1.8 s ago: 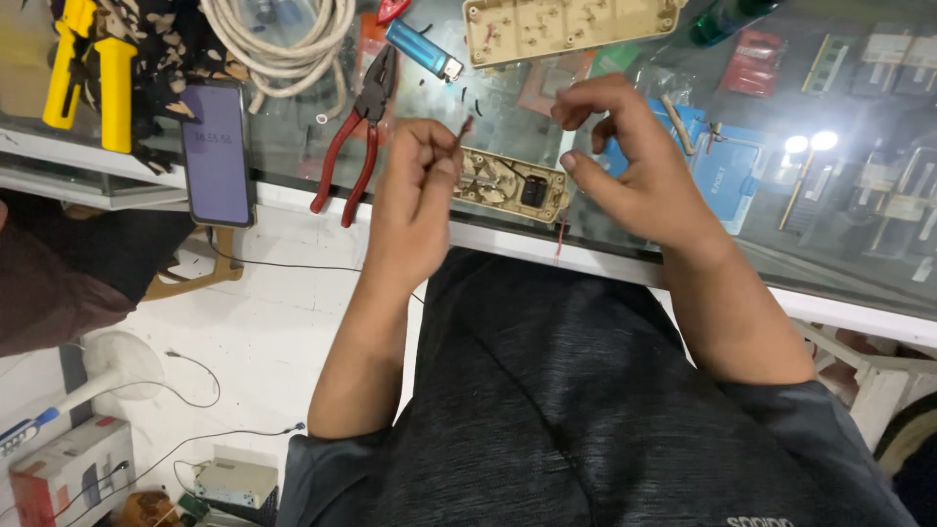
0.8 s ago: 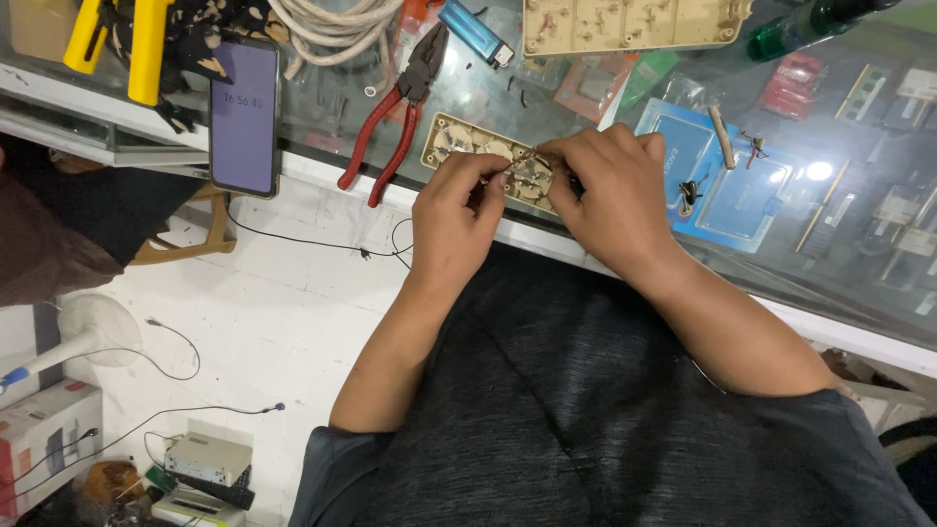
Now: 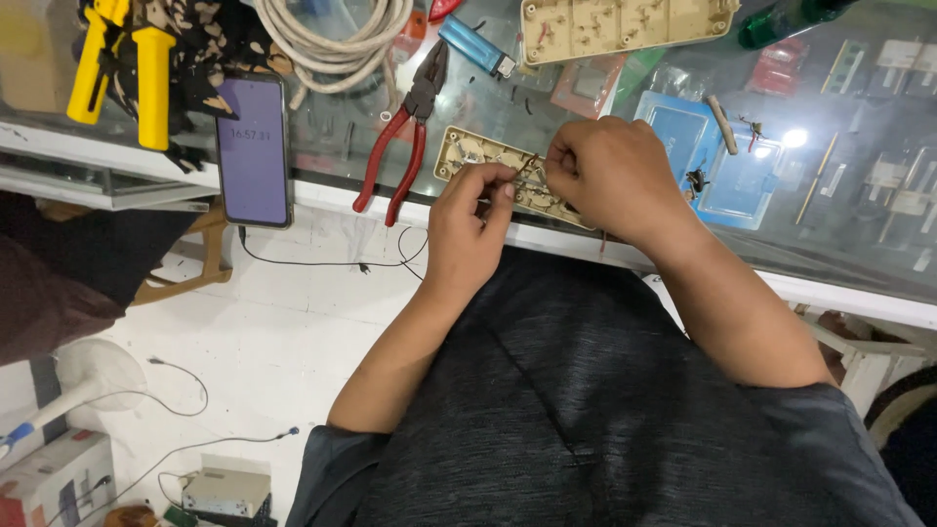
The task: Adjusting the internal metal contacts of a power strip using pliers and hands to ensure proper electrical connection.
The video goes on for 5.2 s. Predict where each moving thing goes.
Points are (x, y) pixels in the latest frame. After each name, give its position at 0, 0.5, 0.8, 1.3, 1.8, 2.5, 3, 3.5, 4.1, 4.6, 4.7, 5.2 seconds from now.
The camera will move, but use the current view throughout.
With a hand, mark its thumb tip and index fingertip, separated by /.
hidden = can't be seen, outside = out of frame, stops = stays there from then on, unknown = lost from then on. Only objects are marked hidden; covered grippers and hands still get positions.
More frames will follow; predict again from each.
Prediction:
beige power strip housing with black switch: (523, 177) (524, 178) (533, 162) (532, 163) (529, 160) (529, 162) (521, 157) (532, 162) (527, 157) (533, 155) (533, 155) (535, 148)
thin copper contact strip: (527, 167) (548, 179) (557, 174) (559, 174) (555, 176) (554, 165) (535, 167) (549, 167) (560, 161) (568, 161) (568, 161) (540, 150)
left hand: (504, 182)/(510, 175) (525, 177)/(531, 179) (539, 160)/(553, 161) (542, 165)/(549, 162) (540, 164)/(550, 163) (541, 147)/(547, 152) (508, 153)/(520, 153) (533, 152)/(543, 159) (555, 156)/(555, 158) (558, 157)/(558, 157) (559, 158)/(560, 159) (451, 155)/(436, 107)
right hand: (551, 171)/(561, 169) (573, 171)/(562, 172) (582, 171)/(573, 174) (585, 172)/(578, 173) (579, 175)/(574, 177) (559, 184)/(570, 170) (557, 166)/(555, 160) (557, 168)/(554, 167) (558, 173)/(568, 161) (571, 168)/(575, 168) (572, 164)/(573, 168) (577, 152)/(576, 157)

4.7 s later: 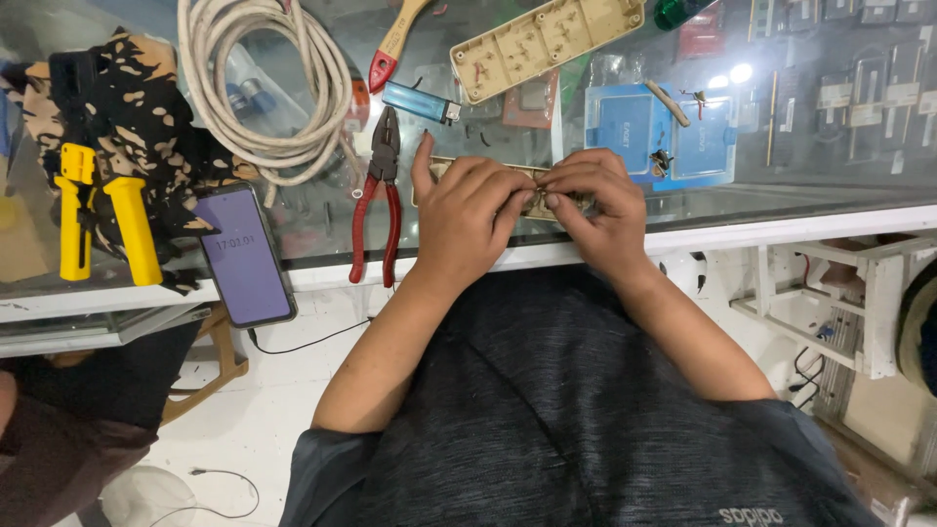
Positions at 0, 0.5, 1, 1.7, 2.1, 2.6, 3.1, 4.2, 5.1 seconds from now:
beige power strip housing with black switch: (505, 190) (504, 183) (517, 172) (541, 170) (523, 171) (527, 167) stops
thin copper contact strip: (539, 186) (510, 183) (525, 171) (566, 171) (558, 163) (561, 164) (559, 156) (564, 154) (569, 142)
left hand: (530, 186)/(531, 187) (429, 212)/(403, 176) (441, 242)/(431, 228) (554, 176)/(554, 164) (547, 167)/(549, 168) (547, 171)/(560, 152) (551, 155)/(558, 152) (552, 153)/(559, 152) (555, 145)/(563, 140)
right hand: (543, 187)/(545, 190) (544, 175)/(545, 180) (575, 161)/(573, 164) (582, 170)/(578, 172) (567, 158)/(564, 156) (566, 152)/(564, 153) (568, 154)/(564, 151) (569, 156)/(570, 149) (589, 144)/(579, 143)

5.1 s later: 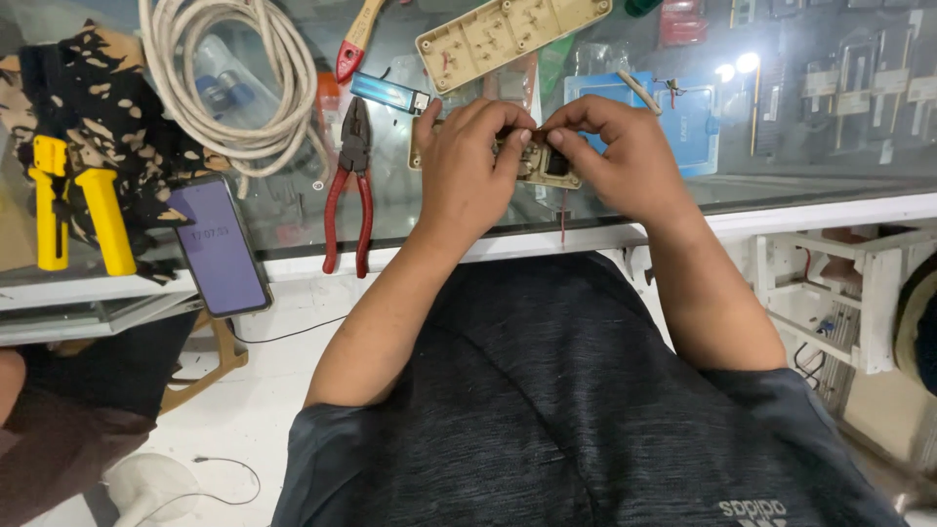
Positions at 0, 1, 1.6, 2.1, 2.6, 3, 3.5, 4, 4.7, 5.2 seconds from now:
beige power strip housing with black switch: (499, 154) (524, 155) (528, 138) (528, 131) (551, 137) (555, 165) (566, 169) (557, 209) (566, 282) (543, 218)
red-handled pliers: (353, 162) (368, 180) (518, 208) (533, 220) (562, 236) (610, 240) (606, 254) (620, 268) (617, 270) (592, 272)
thin copper contact strip: (536, 130) (533, 138) (540, 120) (536, 119) (569, 116) (589, 136) (606, 136) (600, 187) (627, 288) (566, 201)
left hand: (521, 133)/(529, 129) (363, 235)/(332, 208) (528, 268)/(539, 230) (547, 234)/(539, 268) (570, 259)/(568, 242) (631, 307)/(655, 213) (620, 285)/(633, 259) (643, 309)/(668, 259) (618, 330)/(653, 297) (598, 324)/(620, 283)
right hand: (556, 133)/(547, 132) (589, 105)/(576, 110) (578, 106)/(574, 106) (599, 84)/(585, 92) (656, 71)/(640, 82) (693, 86)/(675, 94) (715, 74)/(692, 84) (711, 110)/(686, 119) (709, 179)/(670, 185) (649, 132)/(636, 135)

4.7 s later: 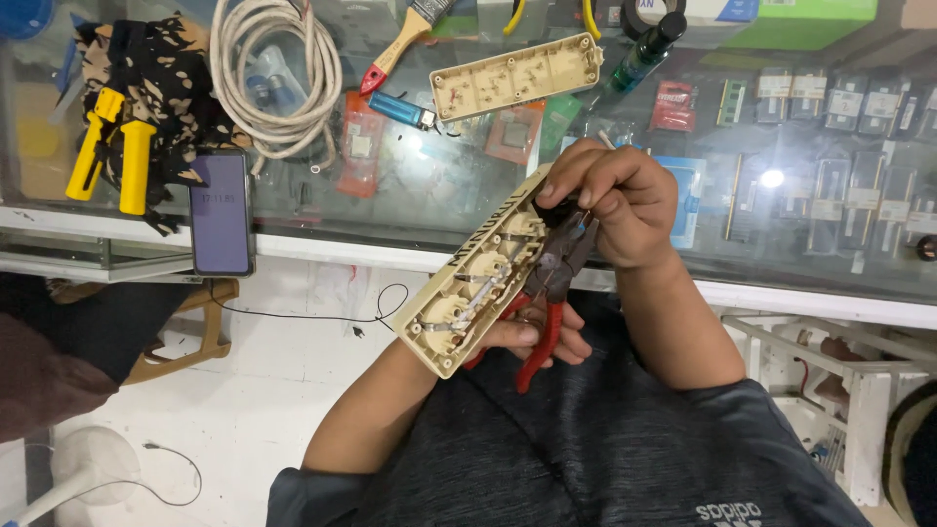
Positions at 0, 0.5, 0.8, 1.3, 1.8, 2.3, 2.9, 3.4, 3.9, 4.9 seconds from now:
beige power strip housing with black switch: (483, 272) (478, 215) (478, 212) (456, 235) (465, 230) (460, 223) (453, 223) (451, 220) (456, 236) (460, 249)
red-handled pliers: (546, 285) (522, 281) (446, 292) (401, 231) (415, 225) (406, 226) (398, 206) (401, 206) (398, 210) (395, 225)
thin copper contact strip: (536, 288) (500, 204) (489, 210) (455, 236) (466, 223) (456, 225) (456, 221) (455, 218) (454, 221) (456, 241)
left hand: (534, 339)/(579, 321) (516, 328)/(550, 300) (448, 316)/(466, 295) (373, 251)/(385, 206) (380, 240)/(384, 215) (374, 234)/(382, 205) (364, 213)/(381, 180) (362, 204)/(382, 183) (355, 209)/(371, 200) (342, 242)/(367, 225)
right hand: (609, 199)/(587, 205) (571, 155)/(566, 160) (529, 173)/(527, 173) (485, 197)/(483, 194) (485, 196)/(481, 192) (480, 196)/(475, 195) (481, 192)/(473, 190) (483, 195)/(474, 192) (473, 210)/(478, 195) (468, 212)/(471, 210)

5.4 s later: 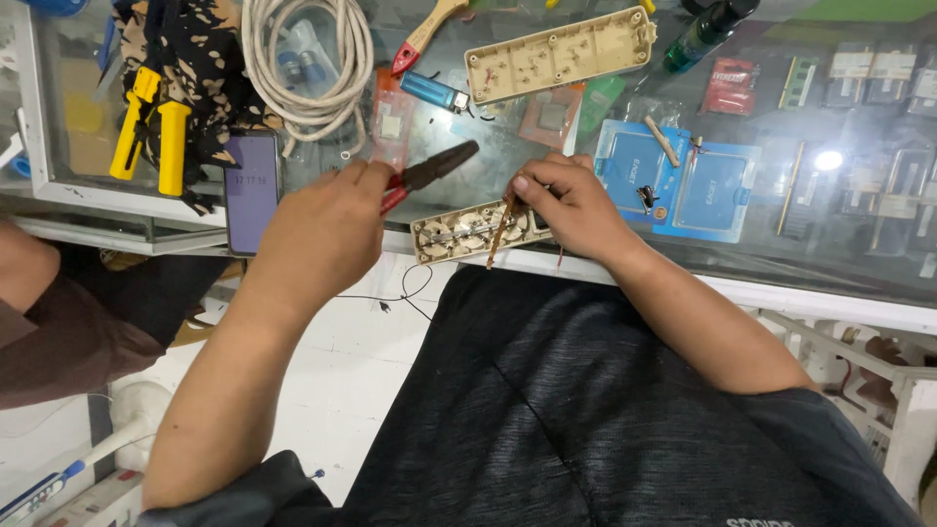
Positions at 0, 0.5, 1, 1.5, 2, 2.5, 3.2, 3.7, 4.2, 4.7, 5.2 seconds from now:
beige power strip housing with black switch: (492, 227) (497, 219) (491, 204) (488, 203) (496, 202) (497, 191) (499, 184) (494, 170) (499, 166) (496, 167) (502, 160)
red-handled pliers: (407, 181) (491, 183) (470, 186) (453, 180) (457, 176) (477, 172) (395, 196) (373, 204) (378, 207) (359, 198) (359, 198)
thin copper contact strip: (501, 230) (515, 197) (504, 190) (501, 185) (505, 180) (516, 173) (498, 187) (504, 174) (511, 161) (524, 154) (520, 142)
left hand: (370, 207)/(380, 182) (508, 218)/(493, 189) (479, 205)/(472, 182) (476, 198)/(469, 184) (480, 194)/(473, 180) (496, 189)/(489, 175) (410, 206)/(389, 198) (387, 228)/(354, 203) (395, 228)/(366, 205) (507, 177)/(505, 147) (489, 140)/(496, 140)
right hand: (509, 181)/(513, 204) (521, 165)/(519, 196) (517, 188)/(513, 183) (516, 196)/(512, 180) (519, 178)/(515, 173) (527, 166)/(522, 167) (529, 170)/(529, 167) (535, 156)/(532, 152) (540, 138)/(539, 144) (542, 142)/(538, 141) (546, 152)/(545, 128)

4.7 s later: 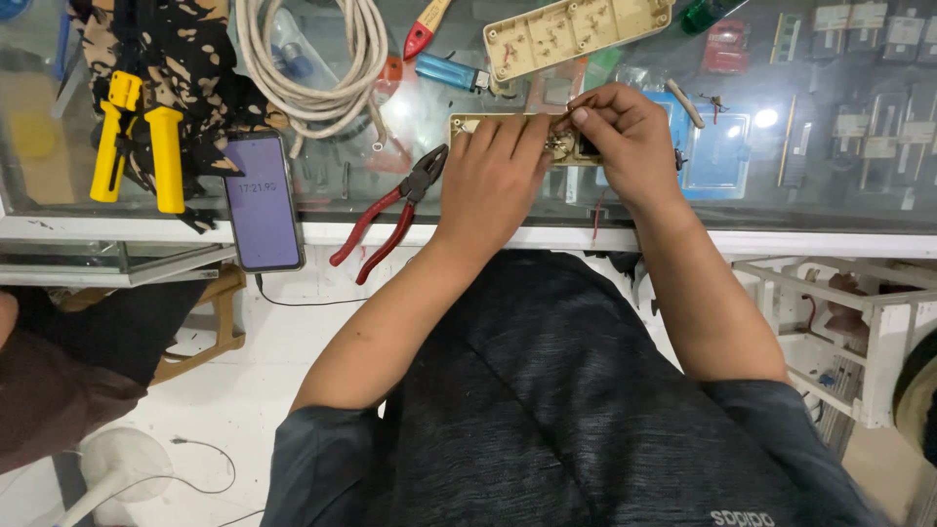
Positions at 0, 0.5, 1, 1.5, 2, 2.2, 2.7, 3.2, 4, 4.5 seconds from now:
beige power strip housing with black switch: (530, 141) (540, 132) (537, 131) (536, 130) (532, 130) (537, 116) (535, 123) (541, 125) stops
thin copper contact strip: (559, 123) (557, 110) (549, 108) (543, 106) (528, 106) (531, 93) (534, 100) (541, 103) stops
left hand: (542, 149)/(544, 117) (523, 112)/(534, 111) (520, 119)/(524, 125) (492, 118)/(498, 113) (498, 118)/(505, 113) (495, 116)/(506, 110) (495, 121)/(509, 116) (506, 115)/(523, 117) (516, 117)/(532, 116) (520, 118)/(525, 106)
right hand: (575, 110)/(571, 109) (583, 119)/(584, 93) (582, 121)/(579, 86) (617, 109)/(588, 98) (559, 107)/(552, 108) (578, 87)/(569, 93) (580, 97)/(569, 98) (571, 104)/(565, 109) (570, 106)/(563, 105) (562, 113)/(559, 117)

